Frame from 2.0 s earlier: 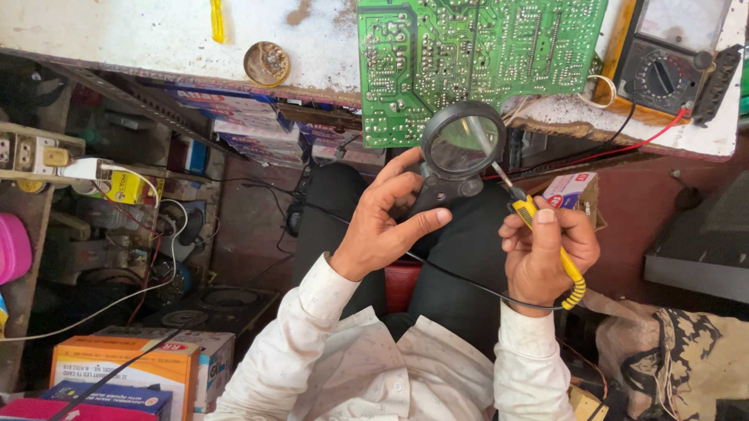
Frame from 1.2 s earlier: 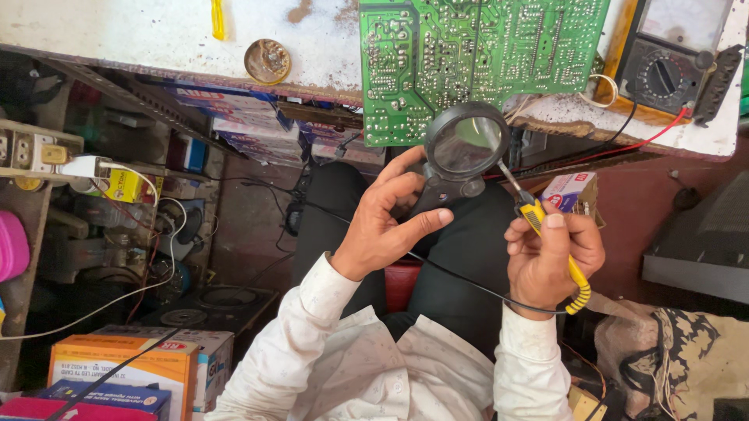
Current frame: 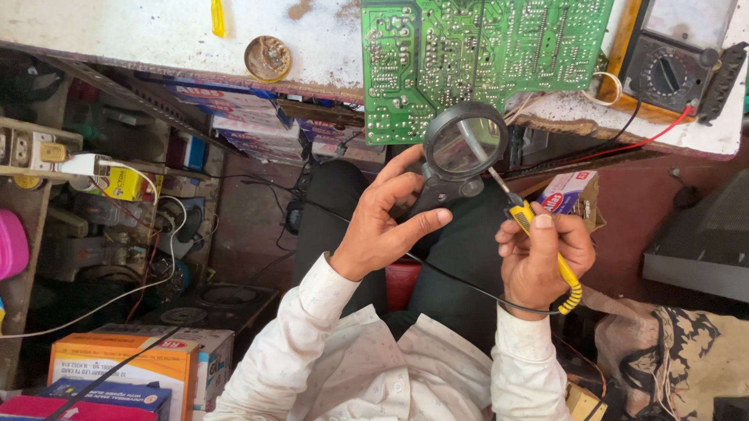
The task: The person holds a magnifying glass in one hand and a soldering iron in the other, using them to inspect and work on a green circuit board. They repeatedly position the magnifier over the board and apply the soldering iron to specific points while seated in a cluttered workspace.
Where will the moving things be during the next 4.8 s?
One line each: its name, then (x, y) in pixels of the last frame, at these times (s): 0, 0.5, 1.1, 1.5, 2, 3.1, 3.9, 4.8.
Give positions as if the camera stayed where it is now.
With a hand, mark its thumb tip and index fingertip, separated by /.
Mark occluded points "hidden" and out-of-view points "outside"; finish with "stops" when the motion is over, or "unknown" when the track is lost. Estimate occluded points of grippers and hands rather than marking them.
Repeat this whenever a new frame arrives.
right hand: (545, 216)/(537, 216) (555, 218)/(546, 216) (555, 227)/(546, 223) stops

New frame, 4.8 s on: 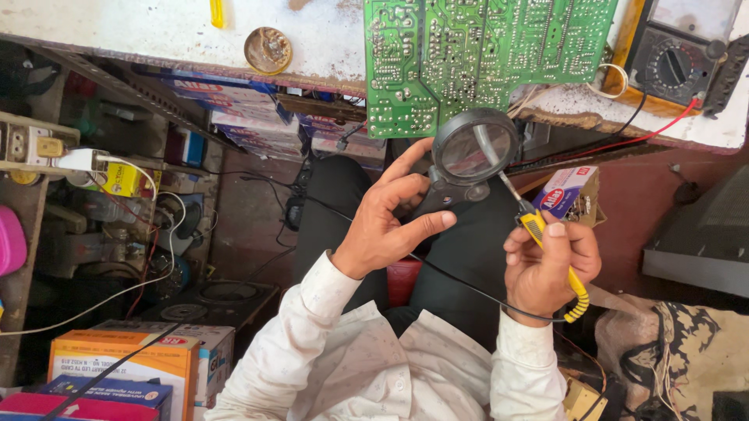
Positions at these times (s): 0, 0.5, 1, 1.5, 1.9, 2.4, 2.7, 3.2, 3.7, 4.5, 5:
black magnifying glass: (467, 166) (468, 166) (469, 166) (469, 167) (469, 166) (468, 166) (469, 166) (468, 168) (417, 184) (318, 187) (363, 182)
yellow soldering iron: (535, 225) (529, 225) (533, 225) (526, 226) (529, 227) (524, 226) (527, 227) (532, 227) (531, 203) (457, 175) (616, 180)
left hand: (449, 221)/(420, 211) (449, 220)/(421, 211) (449, 220)/(421, 211) (449, 221)/(422, 210) (450, 221)/(423, 210) (449, 221)/(422, 210) (449, 221)/(422, 210) (449, 222)/(423, 213) (419, 237)/(419, 217) (335, 236)/(334, 210) (373, 234)/(374, 212)
right hand: (559, 226)/(548, 225) (553, 226)/(544, 223) (558, 227)/(549, 223) (546, 226)/(542, 225) (548, 228)/(542, 227) (544, 227)/(540, 226) (547, 230)/(541, 227) (553, 230)/(546, 229) (557, 208)/(551, 204) (483, 177)/(477, 172) (635, 183)/(624, 191)

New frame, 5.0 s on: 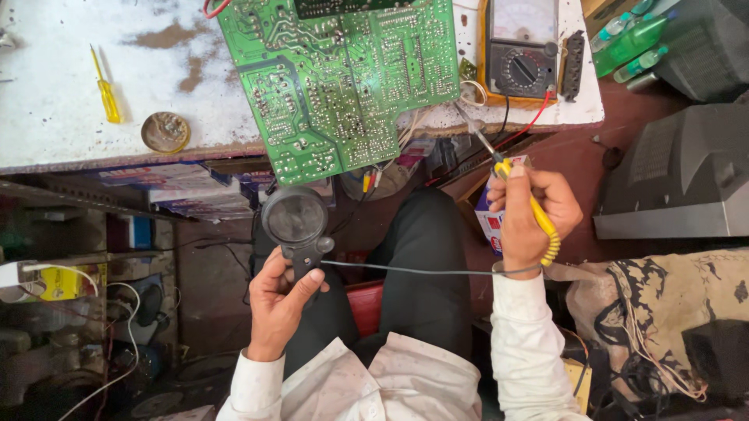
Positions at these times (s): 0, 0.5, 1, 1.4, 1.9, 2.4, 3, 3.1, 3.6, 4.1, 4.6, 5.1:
black magnifying glass: (298, 230) (307, 223) (365, 183) (368, 186) stops
yellow soldering iron: (506, 171) (501, 167) (456, 233) (445, 227) (439, 225) (442, 225) (439, 224) (439, 224) (445, 222) stops
left hand: (319, 275)/(316, 254) (328, 269)/(323, 249) (367, 233)/(349, 221) (369, 236)/(347, 230) stops
right hand: (520, 169)/(515, 178) (516, 162)/(514, 172) (474, 229)/(472, 232) (461, 225)/(460, 227) (454, 222)/(453, 224) (458, 224)/(457, 225) (455, 221)/(454, 224) (455, 222)/(455, 225) (461, 221)/(460, 223) stops

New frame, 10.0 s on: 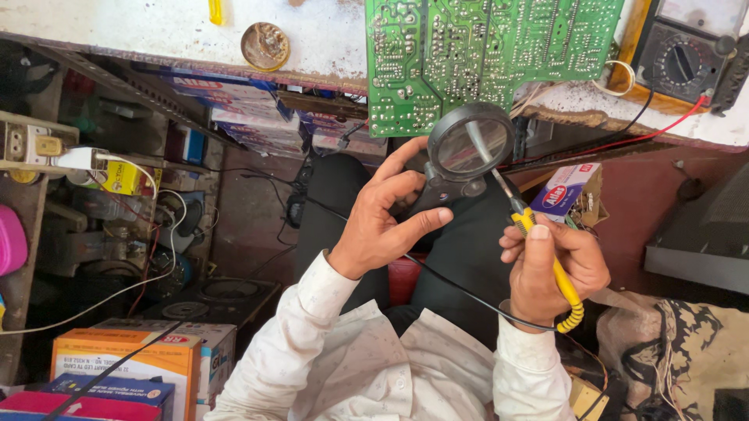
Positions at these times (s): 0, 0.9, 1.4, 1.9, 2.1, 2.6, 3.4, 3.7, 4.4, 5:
black magnifying glass: (462, 161) (461, 161) (461, 161) (460, 161) (460, 161) (461, 162) (459, 162) (460, 162) (401, 170) (355, 182)
yellow soldering iron: (524, 222) (521, 223) (517, 221) (516, 221) (516, 221) (519, 220) (518, 222) (521, 223) (597, 248) (671, 232)
left hand: (445, 218)/(418, 207) (444, 218)/(419, 207) (444, 217)/(418, 208) (444, 217)/(419, 206) (444, 218)/(417, 207) (445, 218)/(418, 207) (444, 218)/(421, 204) (444, 219)/(421, 205) (405, 225)/(407, 202) (368, 232)/(369, 207)
right hand: (544, 226)/(542, 225) (542, 229)/(540, 225) (537, 227)/(535, 222) (536, 227)/(535, 224) (537, 227)/(534, 223) (537, 226)/(536, 221) (538, 227)/(536, 224) (541, 228)/(540, 225) (635, 255)/(613, 244) (718, 256)/(692, 230)

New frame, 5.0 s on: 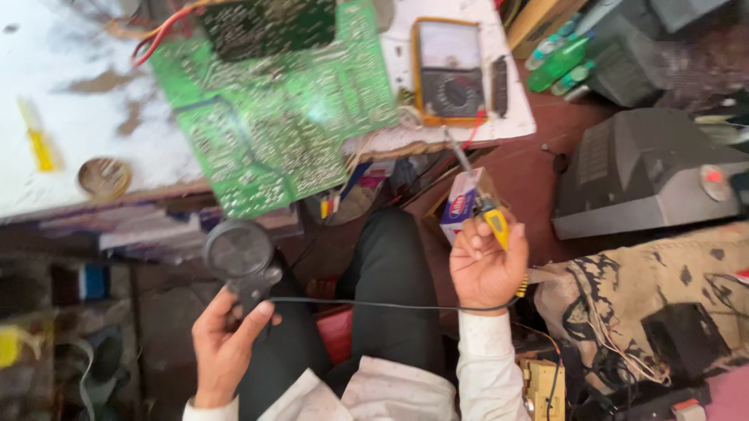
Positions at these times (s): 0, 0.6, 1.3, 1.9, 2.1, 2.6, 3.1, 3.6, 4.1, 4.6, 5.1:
black magnifying glass: (243, 264) (224, 277) (239, 263) (325, 217) stops
yellow soldering iron: (494, 218) (271, 218) (327, 236) (401, 249) stops
left hand: (271, 305)/(265, 281) (253, 317)/(246, 306) (264, 308)/(246, 286) (329, 266)/(309, 258) (328, 268)/(308, 261) stops
right hand: (527, 224)/(504, 211) (287, 222)/(282, 212) (347, 229)/(339, 228) (416, 251)/(413, 245) (413, 248)/(409, 241) stops

